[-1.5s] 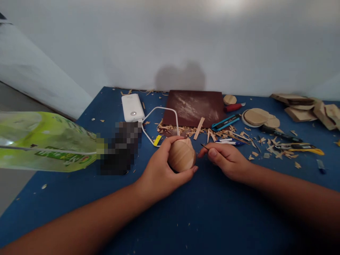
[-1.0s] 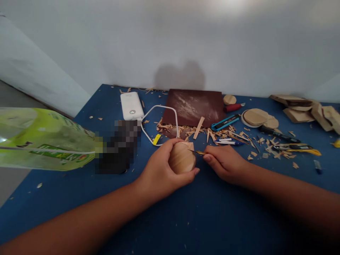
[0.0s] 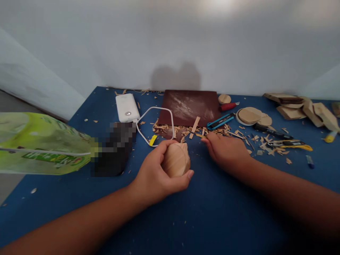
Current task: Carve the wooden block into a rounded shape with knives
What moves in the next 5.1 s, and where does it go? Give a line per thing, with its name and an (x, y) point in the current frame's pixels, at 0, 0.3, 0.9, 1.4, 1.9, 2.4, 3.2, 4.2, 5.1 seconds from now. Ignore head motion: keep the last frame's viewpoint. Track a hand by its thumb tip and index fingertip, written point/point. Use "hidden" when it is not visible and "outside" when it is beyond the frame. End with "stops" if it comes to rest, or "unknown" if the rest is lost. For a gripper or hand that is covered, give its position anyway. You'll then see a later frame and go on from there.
slim yellow craft knife: (201, 136) (199, 144) (196, 156) (196, 159) (197, 148) (196, 158) (194, 152) (195, 149) (195, 152)
left hand: (191, 170)/(178, 146) (191, 166)/(178, 143) (192, 168)/(180, 144) (193, 176)/(182, 148) (192, 180)/(182, 150) (194, 180)/(185, 152) (191, 173)/(182, 149) stops
right hand: (203, 143)/(210, 146) (198, 152)/(201, 152) (198, 162)/(201, 163) (198, 163)/(204, 165) (199, 154)/(205, 159) (199, 164)/(206, 166) (196, 157)/(202, 161) stops

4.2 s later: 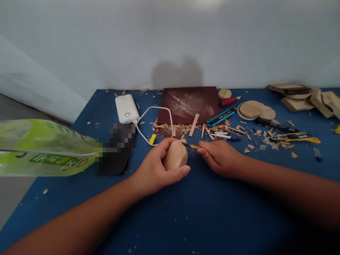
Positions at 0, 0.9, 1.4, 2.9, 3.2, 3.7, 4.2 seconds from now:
rounded wooden block: (175, 156) (175, 156) (175, 166) (176, 156) stops
slim yellow craft knife: (194, 147) (194, 150) (194, 141) (203, 138) (200, 136) (199, 137) (196, 139)
left hand: (191, 169)/(182, 146) (189, 170)/(182, 147) (189, 185)/(181, 152) (189, 174)/(183, 146) (190, 174)/(184, 147) (192, 176)/(185, 148) (192, 177)/(186, 147)
right hand: (197, 153)/(204, 158) (196, 154)/(202, 158) (196, 146)/(204, 153) (212, 155)/(204, 152) (204, 150)/(199, 149) (202, 148)/(196, 145) (200, 145)/(195, 149)

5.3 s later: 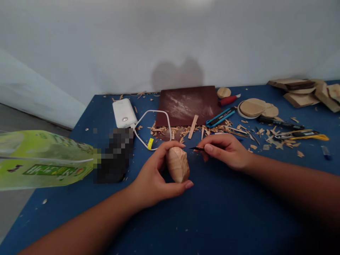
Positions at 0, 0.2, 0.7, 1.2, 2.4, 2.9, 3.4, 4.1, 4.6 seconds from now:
rounded wooden block: (178, 164) (175, 161) (172, 158) (180, 161) (175, 156) (177, 157) (174, 154) stops
slim yellow craft knife: (200, 149) (199, 147) (196, 149) (194, 159) (192, 147) (193, 155) (192, 150) (192, 151) (192, 143)
left hand: (192, 187)/(182, 148) (191, 179)/(178, 142) (183, 170)/(174, 142) (191, 180)/(183, 146) (186, 172)/(181, 144) (189, 176)/(181, 143) (187, 170)/(178, 141) stops
right hand: (204, 149)/(198, 152) (203, 149)/(196, 150) (200, 154)/(195, 151) (199, 165)/(191, 158) (196, 153)/(190, 150) (198, 159)/(189, 155) (196, 155)/(189, 152) (196, 155)/(188, 152) (197, 145)/(191, 147)

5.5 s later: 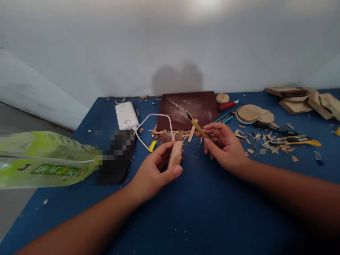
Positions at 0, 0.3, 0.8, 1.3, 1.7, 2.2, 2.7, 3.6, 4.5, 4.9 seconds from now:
rounded wooden block: (175, 155) (175, 156) (176, 156) (176, 158) (177, 158) (177, 159) (175, 159) (177, 162) (177, 158) (176, 158)
slim yellow craft knife: (199, 127) (217, 116) (208, 125) (202, 120) stops
blue and black utility knife: (224, 118) (224, 118) (224, 118) (224, 118) (221, 119) (215, 117) (191, 135) (197, 141) (197, 133) (196, 135)
left hand: (184, 167)/(180, 145) (184, 168)/(180, 146) (184, 169)/(181, 146) (185, 170)/(183, 147) (185, 172)/(183, 147) (185, 172)/(183, 147) (181, 176)/(182, 146) (184, 183)/(184, 148) (183, 174)/(184, 147) (184, 173)/(184, 148)
right hand: (205, 139)/(203, 129) (210, 132)/(208, 116) (211, 134)/(208, 115) (210, 135)/(202, 121) (210, 132)/(201, 127) (219, 131)/(211, 126) (215, 139)/(207, 133) (202, 143)/(197, 146) (210, 156)/(195, 130) (213, 157)/(194, 130)

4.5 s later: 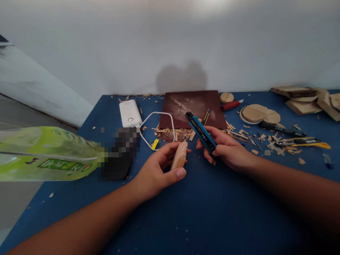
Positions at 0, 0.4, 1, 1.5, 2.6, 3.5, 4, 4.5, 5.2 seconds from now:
rounded wooden block: (180, 157) (179, 156) (180, 156) (180, 157) (181, 157) (180, 158) (180, 157) (180, 157) (174, 161)
blue and black utility knife: (201, 132) (201, 134) (200, 133) (197, 134) (198, 131) (201, 131) (200, 131) (204, 132) (208, 144)
left hand: (186, 172)/(187, 146) (187, 172)/(187, 146) (187, 172)/(187, 147) (188, 173)/(187, 147) (189, 173)/(187, 148) (188, 175)/(188, 148) (189, 175)/(188, 148) (189, 173)/(187, 147) (192, 177)/(181, 147)
right hand: (214, 156)/(199, 129) (217, 157)/(197, 129) (215, 155)/(197, 126) (214, 152)/(198, 124) (212, 146)/(200, 126) (211, 150)/(199, 133) (211, 148)/(200, 135) (207, 147)/(206, 141) (205, 156)/(196, 147)

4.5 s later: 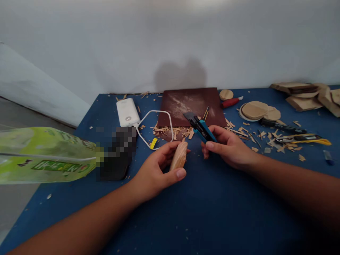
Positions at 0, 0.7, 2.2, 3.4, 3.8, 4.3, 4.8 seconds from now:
rounded wooden block: (179, 157) (173, 160) (184, 188) (183, 178) (184, 188) (177, 171) (164, 155)
blue and black utility knife: (203, 130) (207, 143) (209, 174) (206, 166) (212, 140) (208, 149) (210, 128)
left hand: (188, 173)/(186, 146) (191, 177)/(179, 146) (197, 211)/(192, 178) (198, 197)/(190, 169) (198, 204)/(191, 173) (194, 191)/(184, 156) (178, 171)/(175, 148)
right hand: (206, 145)/(205, 139) (204, 155)/(195, 146) (199, 163)/(209, 168) (198, 160)/(207, 164) (212, 145)/(211, 144) (204, 156)/(203, 148) (205, 143)/(202, 130)

